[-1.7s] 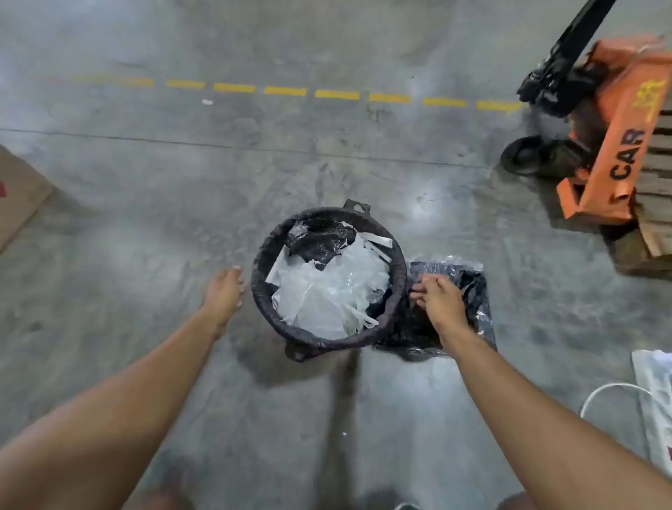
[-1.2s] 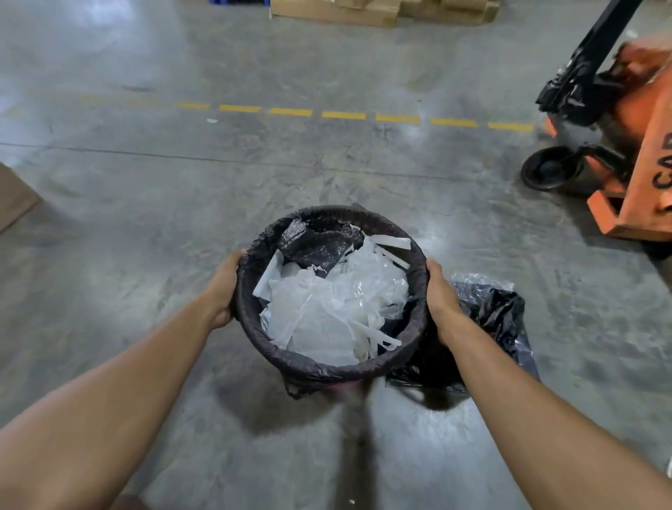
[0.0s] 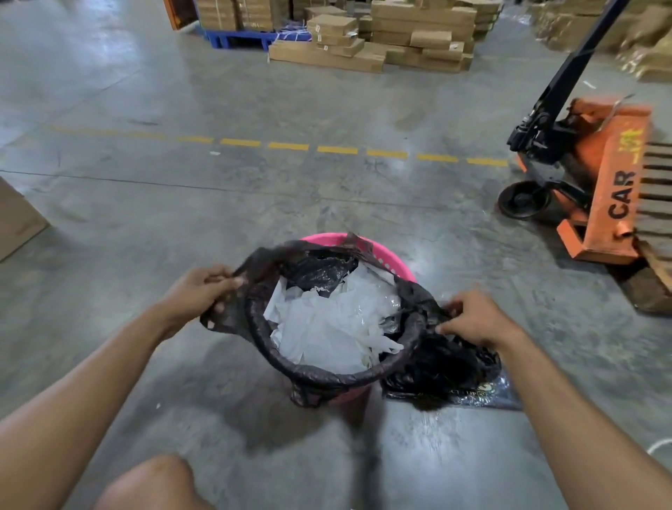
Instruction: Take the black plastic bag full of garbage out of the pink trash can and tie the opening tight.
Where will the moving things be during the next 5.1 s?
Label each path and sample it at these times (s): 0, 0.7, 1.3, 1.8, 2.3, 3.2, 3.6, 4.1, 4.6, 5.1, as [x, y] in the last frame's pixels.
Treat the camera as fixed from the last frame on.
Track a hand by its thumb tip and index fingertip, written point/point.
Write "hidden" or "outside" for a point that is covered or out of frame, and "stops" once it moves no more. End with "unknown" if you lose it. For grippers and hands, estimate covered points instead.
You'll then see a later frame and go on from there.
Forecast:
black plastic bag full of garbage: [331, 315] [336, 311] [342, 329] [338, 332] [340, 336] [338, 329] [335, 331] [337, 335] [335, 333] [326, 336]
left hand: [243, 279]/[240, 288] [264, 205]/[273, 216] [360, 258]/[382, 263] [341, 263]/[360, 273] [350, 305]/[342, 304] [297, 311]/[281, 317] [342, 288]/[338, 284] [352, 286]/[354, 292] [326, 280]/[346, 288] [338, 291]/[340, 298]
right hand: [434, 333]/[441, 322] [418, 221]/[417, 236] [394, 255]/[378, 236] [380, 283]/[376, 280] [382, 278]/[362, 251] [397, 314]/[395, 310] [385, 282]/[380, 281] [371, 298]/[353, 271] [363, 317]/[360, 315] [346, 317]/[347, 316]

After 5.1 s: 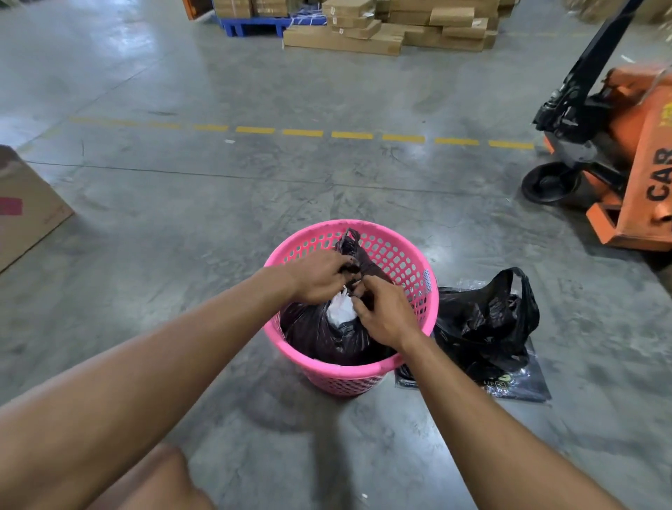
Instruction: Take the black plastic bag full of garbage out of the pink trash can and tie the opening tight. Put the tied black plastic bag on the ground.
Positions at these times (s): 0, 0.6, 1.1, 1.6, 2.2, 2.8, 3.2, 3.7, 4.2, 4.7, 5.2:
black plastic bag full of garbage: [336, 319] [345, 316] [345, 313] [356, 308] [353, 292] [155, 171] outside outside outside outside outside
left hand: [348, 273]/[350, 280] [328, 270]/[351, 272] [324, 265]/[324, 268] [345, 299]/[343, 280] [354, 234]/[346, 231] [19, 48]/[14, 46] outside outside outside outside [133, 274]/[145, 266]
right hand: [356, 300]/[357, 299] [361, 277]/[357, 247] [369, 269]/[359, 265] [426, 279]/[439, 263] [428, 290]/[438, 279] [160, 187]/[187, 89] outside outside outside outside [159, 200]/[165, 201]

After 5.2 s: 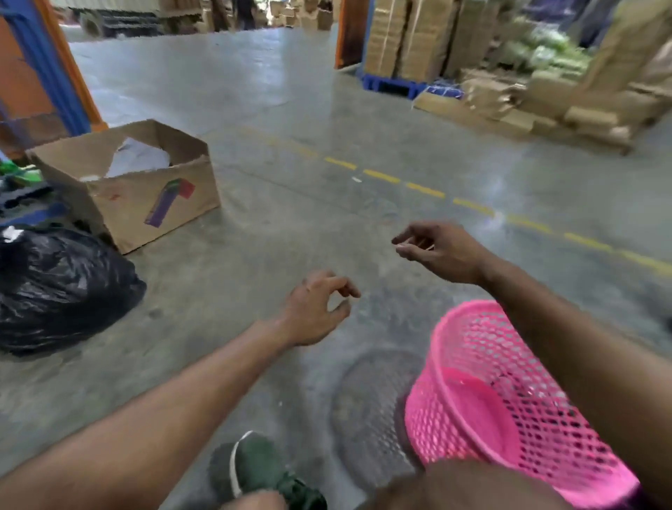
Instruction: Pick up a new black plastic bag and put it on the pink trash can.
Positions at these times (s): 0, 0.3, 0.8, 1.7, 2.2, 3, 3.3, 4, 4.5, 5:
empty black plastic bag: [633, 486] [633, 486] [598, 473] [662, 433] outside [498, 372] [459, 393] [489, 384] [483, 395] [473, 405]
left hand: [346, 305]/[354, 299] outside/[546, 471] outside/[543, 487] outside/[556, 496] [605, 324]/[582, 341] [514, 318]/[485, 326] [502, 379]/[483, 376] [447, 305]/[443, 290] [431, 434]/[428, 354] [436, 385]/[445, 346]
right hand: [397, 247]/[395, 248] [553, 295]/[550, 298] outside outside outside [636, 360]/[650, 381] [523, 407]/[517, 409] outside outside [642, 435]/[648, 449]

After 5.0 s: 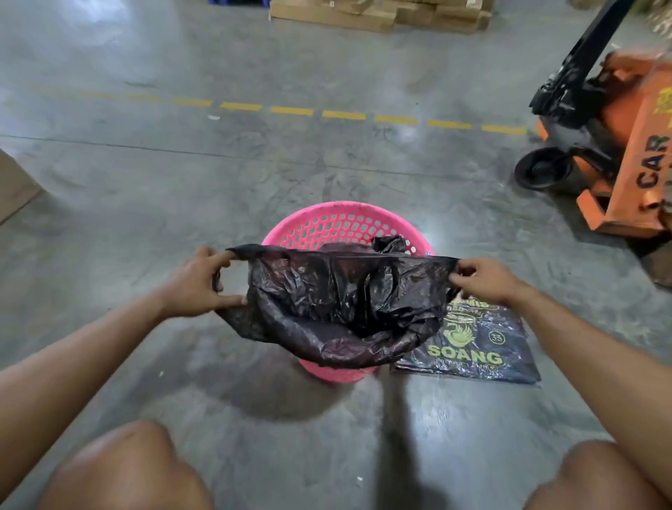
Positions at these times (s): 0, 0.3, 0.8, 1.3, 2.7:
empty black plastic bag: [344, 305] [340, 299] [339, 304] [341, 294] [345, 288]
left hand: [249, 302]/[257, 262] [250, 236]/[245, 250] [292, 252]/[287, 248] [296, 235]/[288, 234] [246, 258]/[259, 268]
right hand: [447, 280]/[451, 289] [434, 246]/[438, 253] [391, 246]/[395, 245] [395, 220]/[400, 223] [423, 283]/[419, 289]

